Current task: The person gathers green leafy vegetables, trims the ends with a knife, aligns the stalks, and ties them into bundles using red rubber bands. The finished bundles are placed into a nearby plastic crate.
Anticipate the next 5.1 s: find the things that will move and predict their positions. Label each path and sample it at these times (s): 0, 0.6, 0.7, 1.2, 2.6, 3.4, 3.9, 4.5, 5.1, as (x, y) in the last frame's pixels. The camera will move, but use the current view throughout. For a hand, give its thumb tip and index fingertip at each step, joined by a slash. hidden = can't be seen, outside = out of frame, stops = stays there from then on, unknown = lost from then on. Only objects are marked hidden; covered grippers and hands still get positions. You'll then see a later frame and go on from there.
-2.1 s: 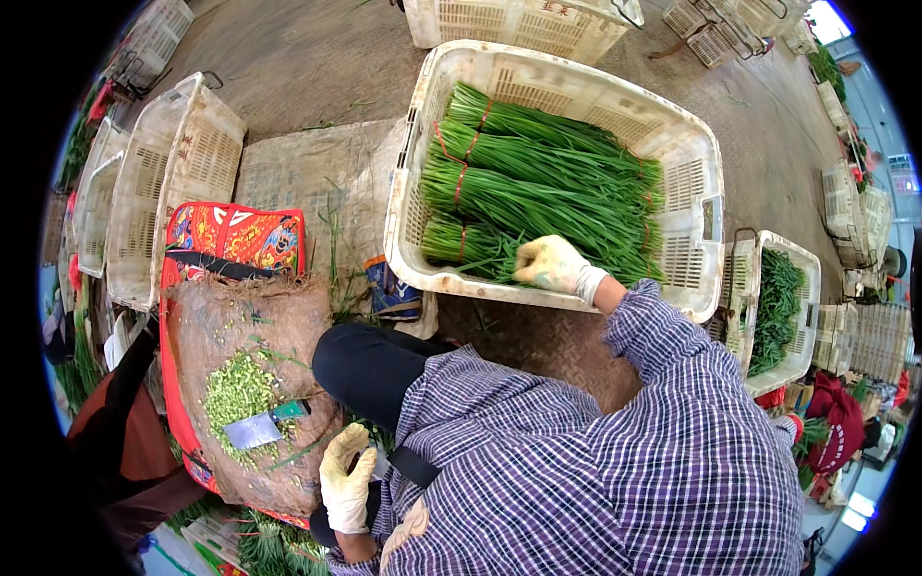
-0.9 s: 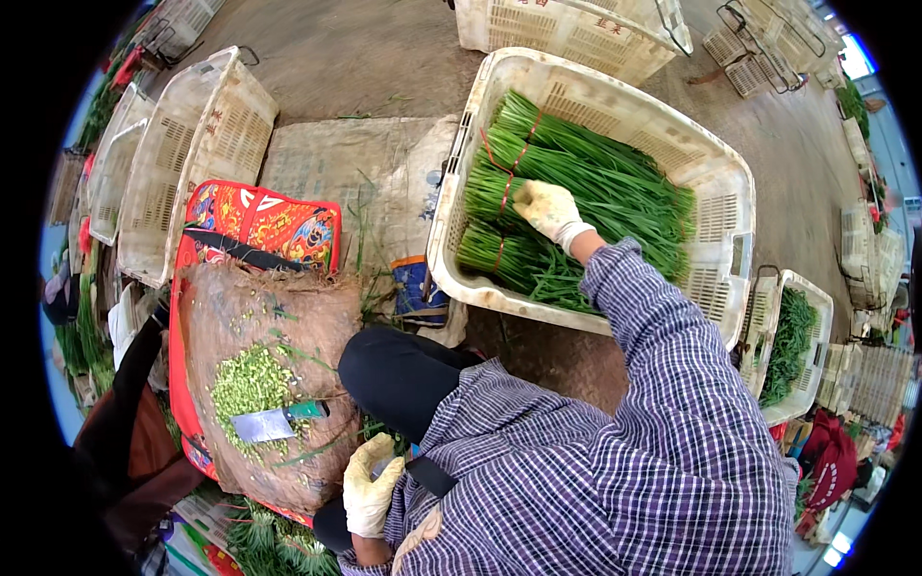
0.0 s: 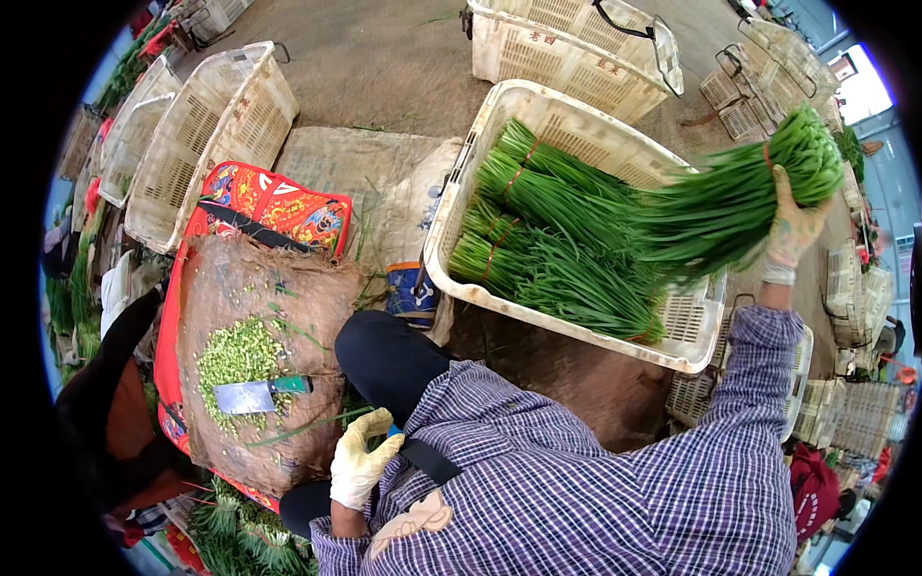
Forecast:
chive bundle with red band: (730, 199) (567, 231) (563, 223) (556, 235) stops
chive bundle with red band: hidden hidden hidden hidden outside outside outside outside (218, 500)
left hand: (401, 440)/(383, 416) (391, 445)/(375, 426) (389, 444)/(374, 425) (385, 441)/(372, 424) (330, 543)/(328, 543) outside outside outside (239, 521)/(209, 511)
right hand: (770, 163)/(810, 162) (511, 231)/(516, 189) (499, 225)/(503, 183) (532, 251)/(543, 209) (478, 257)/(472, 250) (349, 398)/(348, 391) (331, 427)/(331, 421) (209, 548)/(221, 554) (229, 455)/(226, 457)

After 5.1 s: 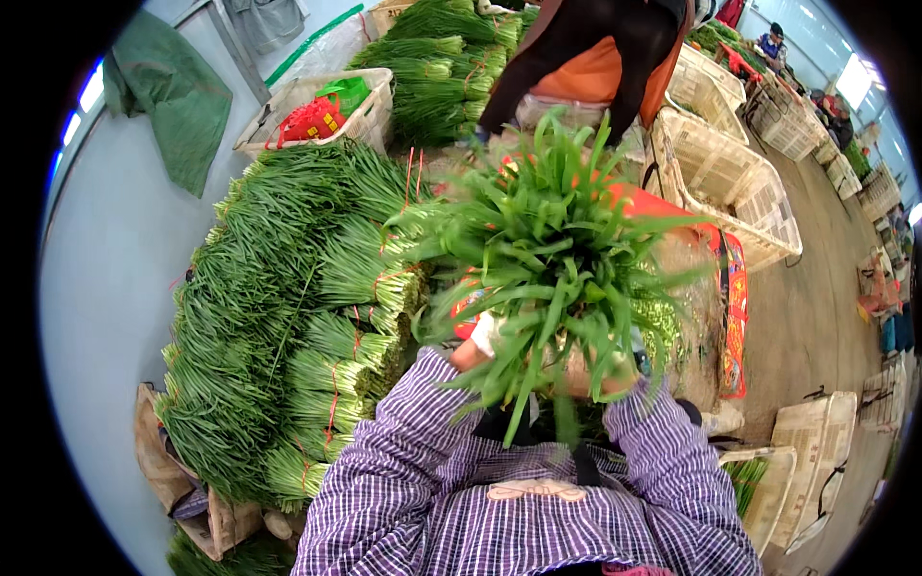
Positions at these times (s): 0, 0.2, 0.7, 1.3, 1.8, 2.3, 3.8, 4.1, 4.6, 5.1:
chive bundle with red band: (550, 274) (622, 199) (516, 277) (448, 272) (445, 217) (551, 304) (511, 301) (509, 298) (509, 298) (585, 340)
cleaver with green handle: (638, 350) (638, 350) (638, 350) (638, 350) (638, 350) (616, 321) (611, 327) (610, 320) (610, 306) (665, 348)
left hand: (550, 313)/(548, 262) (548, 265)/(523, 196) (461, 333)/(413, 296) (396, 219)/(344, 150) (465, 234)/(374, 100) (583, 328)/(590, 272) (574, 345)/(589, 291) (574, 345)/(588, 293) (576, 344)/(587, 291) (592, 365)/(624, 283)
right hand: (587, 295)/(576, 284) (629, 255)/(611, 239) (598, 268)/(555, 258) (511, 310)/(526, 276) (689, 448)/(672, 426) (619, 369)/(636, 356) (597, 384)/(602, 377) (594, 368)/(598, 360) (596, 347)/(597, 341) (607, 360)/(583, 373)

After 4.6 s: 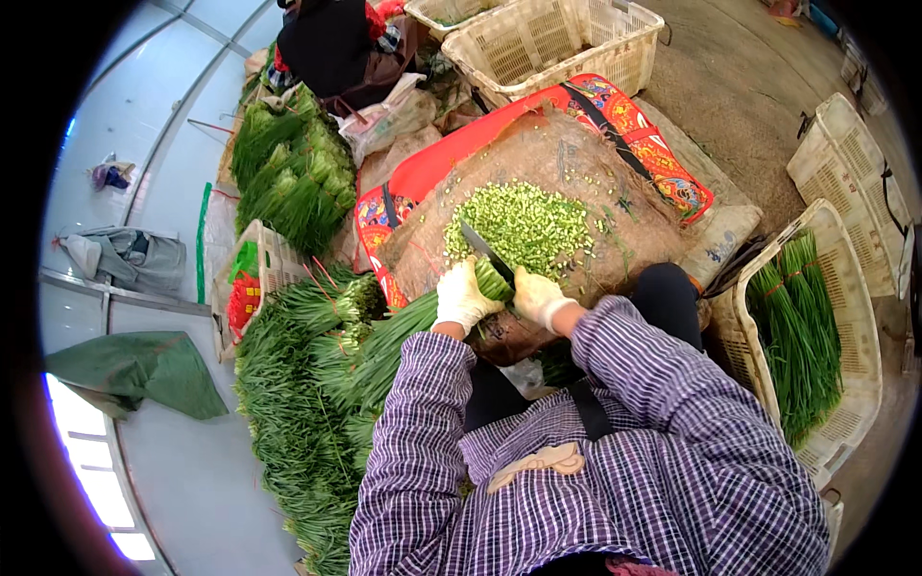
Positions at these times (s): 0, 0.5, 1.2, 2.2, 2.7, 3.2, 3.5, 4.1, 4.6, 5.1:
chive bundle with red band: (411, 325) (401, 347) (459, 271) (391, 286) (444, 256) (489, 272) (493, 274) (489, 285) (474, 291) (459, 291)
cleaver with green handle: (491, 256) (521, 268) stops
left hand: (500, 306)/(472, 259) (446, 350)/(390, 282) (428, 349)/(476, 291) (363, 344)/(407, 279) (490, 338)/(454, 304) (481, 329)/(483, 303) (497, 330)/(487, 304) (483, 330)/(490, 304) (446, 315)/(460, 286) (445, 316)/(446, 295)
right hand: (522, 291)/(523, 284) (502, 313)/(500, 336) (549, 312)/(507, 318) (559, 337)/(559, 249) (479, 246)/(484, 204) (589, 282)/(567, 252) (545, 300)/(523, 289) (543, 339)/(530, 318) (560, 392)/(539, 397) (509, 377)/(498, 342)

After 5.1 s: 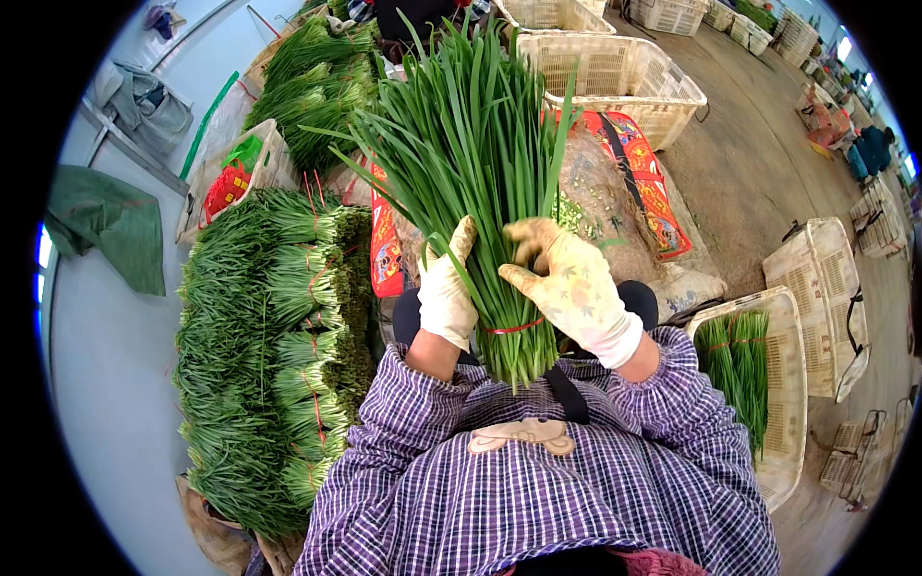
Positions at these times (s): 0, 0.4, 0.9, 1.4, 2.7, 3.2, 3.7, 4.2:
chive bundle with red band: (483, 209) (481, 218) (483, 226) (480, 236) (524, 185) (516, 193) (510, 210) (521, 226)
left hand: (464, 223)/(468, 211) (455, 226)/(467, 214) (445, 214)/(467, 202) (457, 227)/(462, 217) (509, 243)/(497, 219) (474, 234)/(469, 220) (473, 257)/(465, 233) (479, 264)/(471, 241)
right hand: (509, 282)/(513, 247) (514, 283)/(519, 274) (532, 287)/(537, 273) (582, 370)/(563, 345) (548, 224)/(553, 192) (641, 192)/(640, 180) (638, 200)/(627, 178) (687, 182)/(667, 167)

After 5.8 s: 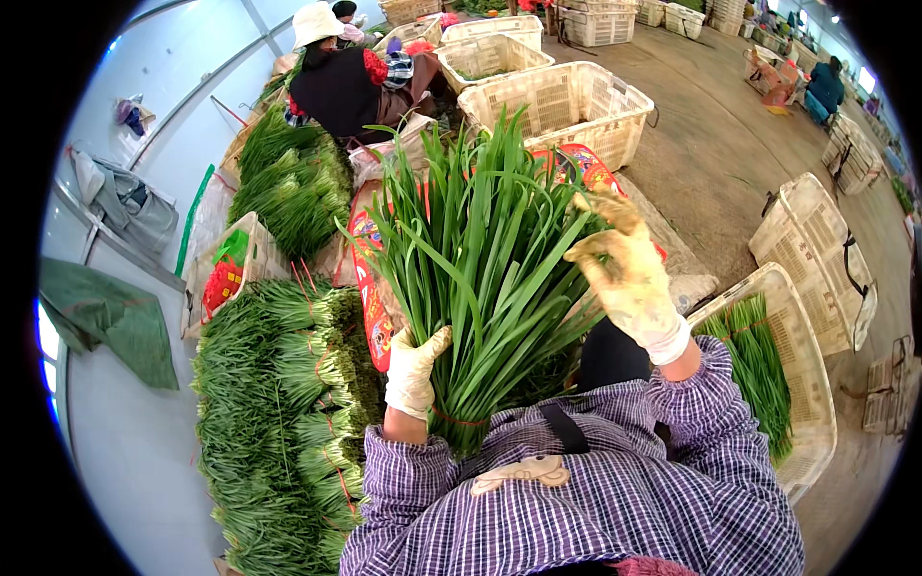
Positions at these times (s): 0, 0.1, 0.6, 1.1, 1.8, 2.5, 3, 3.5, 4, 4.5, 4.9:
chive bundle with red band: (483, 288) (482, 286) (490, 294) (489, 290) (480, 286) (469, 250) (486, 253) (459, 276) (529, 279) (496, 273) (485, 250)
left hand: (448, 330)/(441, 311) (451, 331)/(443, 313) (473, 334)/(465, 313) (468, 334)/(460, 316) (470, 320)/(459, 303) (476, 304)/(462, 287) (491, 303)/(479, 288) (456, 287)/(445, 275) (393, 450)/(449, 422) (442, 293)/(490, 280) (497, 309)/(484, 284)
right hand: (589, 255)/(594, 252) (615, 243)/(619, 232) (514, 249)/(511, 239) (564, 220)/(563, 214) (584, 253)/(586, 226) (490, 275)/(502, 247) (503, 252)/(520, 214) (553, 346)/(572, 296) (585, 321)/(545, 326) (552, 323)/(539, 285) (485, 267)/(520, 202)

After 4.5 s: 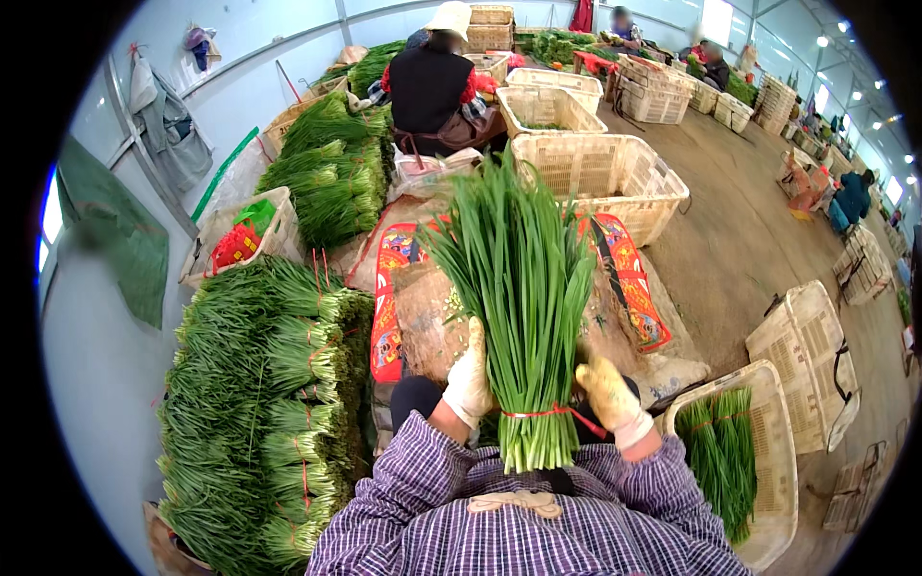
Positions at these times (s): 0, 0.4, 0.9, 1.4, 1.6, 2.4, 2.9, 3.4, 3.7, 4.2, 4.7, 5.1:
chive bundle with red band: (526, 317) (525, 294) (533, 316) (545, 335) (546, 334) (527, 327) (530, 328) (535, 330) (533, 330) (543, 351) (555, 336) (530, 329)
left hand: (472, 322)/(515, 322) (521, 348)/(511, 324) (514, 340)/(509, 325) (530, 354)/(523, 334) (536, 358)/(531, 340) (507, 339)/(504, 327) (512, 339)/(506, 329) (515, 347)/(510, 334) (517, 349)/(511, 336) (531, 357)/(525, 347) (535, 364)/(528, 350) (510, 348)/(505, 337)
right hand: (570, 371)/(559, 337) (526, 308)/(569, 259) (602, 287)/(597, 271) (595, 265)/(586, 238) (569, 258)/(562, 240) (608, 270)/(615, 248) (588, 290)/(579, 267) (580, 315)/(584, 298) (569, 313)/(575, 304) (536, 299)/(543, 269) (585, 255)/(603, 234) (611, 364)/(597, 355)

